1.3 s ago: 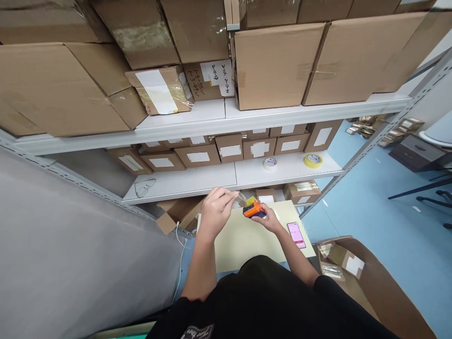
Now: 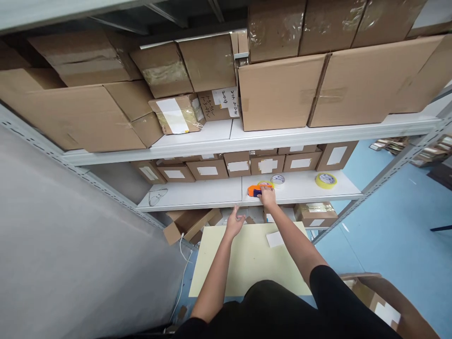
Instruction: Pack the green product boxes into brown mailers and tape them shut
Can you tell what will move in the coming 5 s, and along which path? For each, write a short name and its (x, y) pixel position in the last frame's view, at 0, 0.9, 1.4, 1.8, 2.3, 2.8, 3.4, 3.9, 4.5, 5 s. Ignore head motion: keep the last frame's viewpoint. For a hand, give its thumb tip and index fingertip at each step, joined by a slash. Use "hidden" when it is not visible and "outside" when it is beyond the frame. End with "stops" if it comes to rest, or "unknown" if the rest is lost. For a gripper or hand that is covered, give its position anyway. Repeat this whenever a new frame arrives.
green product box: hidden outside outside outside outside outside outside outside (224, 242) (238, 248)
left hand: (246, 215)/(237, 202) (243, 232)/(238, 220) (204, 269)/(197, 257) outside outside outside outside outside (223, 263)/(221, 250) (237, 261)/(237, 251)
right hand: (258, 194)/(259, 188) (251, 205)/(250, 194) (217, 254)/(212, 245) outside/(130, 330) outside outside outside outside/(108, 329) (230, 260)/(230, 244) (241, 257)/(242, 252)

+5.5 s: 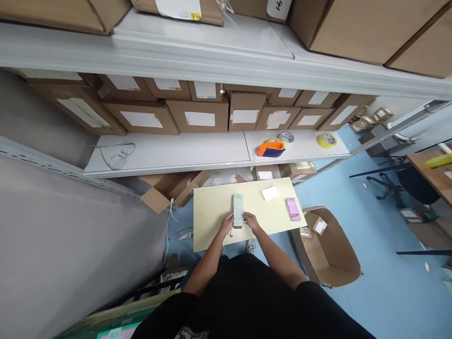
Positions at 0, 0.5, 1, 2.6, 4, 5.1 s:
green product box: (238, 210) (240, 210) (239, 209) (237, 203) hidden (256, 224)
pink tumbler: hidden hidden hidden (238, 204) (251, 195) (261, 193)
right hand: (243, 214)/(241, 214) (243, 209)/(244, 200) (242, 213)/(241, 206) (245, 203)/(242, 202) (256, 189)/(262, 183) (261, 213)/(265, 177)

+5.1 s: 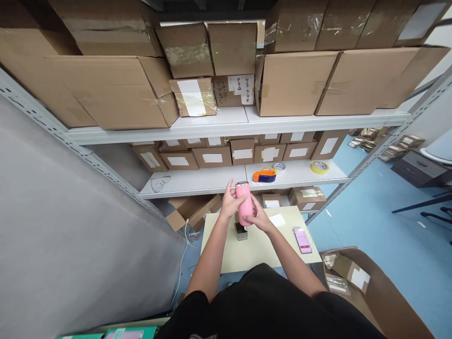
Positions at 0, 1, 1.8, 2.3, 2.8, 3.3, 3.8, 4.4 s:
pink tumbler: (244, 203) (244, 205) (239, 216) (239, 220) (243, 227) hidden hidden hidden
left hand: (248, 195)/(232, 178) (246, 198)/(235, 181) (239, 214)/(234, 199) (240, 218)/(239, 207) (245, 231)/(246, 224) (239, 230)/(236, 222) (235, 237)/(237, 229) (236, 233)/(240, 228)
right hand: (242, 217)/(250, 192) (244, 219)/(254, 196) (244, 233)/(248, 220) (245, 224)/(245, 233) (246, 225)/(245, 232) (243, 228)/(243, 226) (244, 235)/(246, 229) (243, 233)/(245, 229)

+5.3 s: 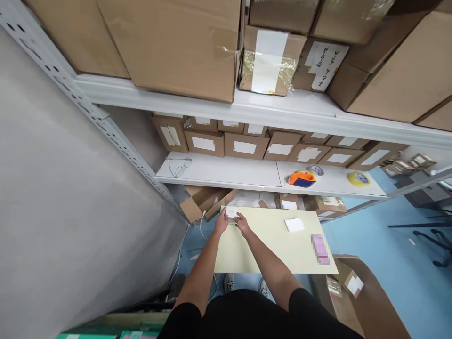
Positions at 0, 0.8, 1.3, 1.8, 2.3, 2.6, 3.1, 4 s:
orange and blue tape dispenser: (302, 178) (302, 178) (295, 177) (298, 189) (303, 236) (305, 243) (305, 247) (311, 256)
left hand: (228, 215)/(227, 208) (282, 218)/(286, 205) (275, 231)/(276, 217) (263, 226)/(263, 214) (263, 229)/(263, 217) (272, 237)/(272, 225) (282, 262)/(279, 250) outside

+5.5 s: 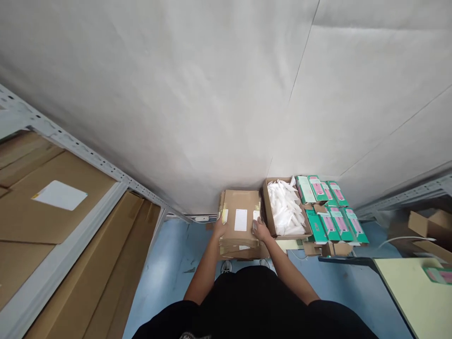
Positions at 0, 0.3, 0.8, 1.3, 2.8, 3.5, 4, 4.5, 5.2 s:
brown cardboard mailer box: (240, 217) (236, 218) (234, 220) (245, 206) outside outside outside outside outside
right hand: (255, 230)/(253, 220) (252, 232)/(252, 221) (249, 233)/(255, 221) (260, 223)/(268, 210) outside outside outside outside outside

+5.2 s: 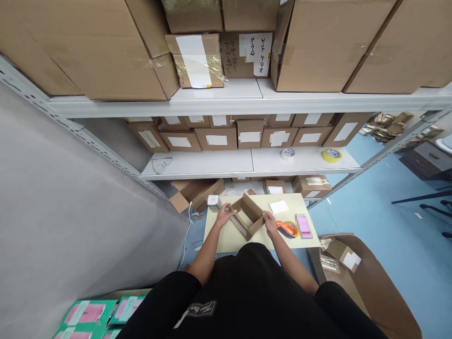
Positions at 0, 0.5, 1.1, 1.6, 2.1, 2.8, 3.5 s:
left hand: (236, 211)/(231, 205) (233, 221)/(228, 222) (233, 221)/(231, 220) (234, 216)/(228, 203) (234, 220)/(233, 213) stops
right hand: (263, 213)/(260, 212) (260, 205)/(266, 199) (258, 217)/(261, 212) (259, 218)/(263, 211) (255, 229)/(259, 215) (256, 226)/(260, 218) (289, 229)/(288, 223)

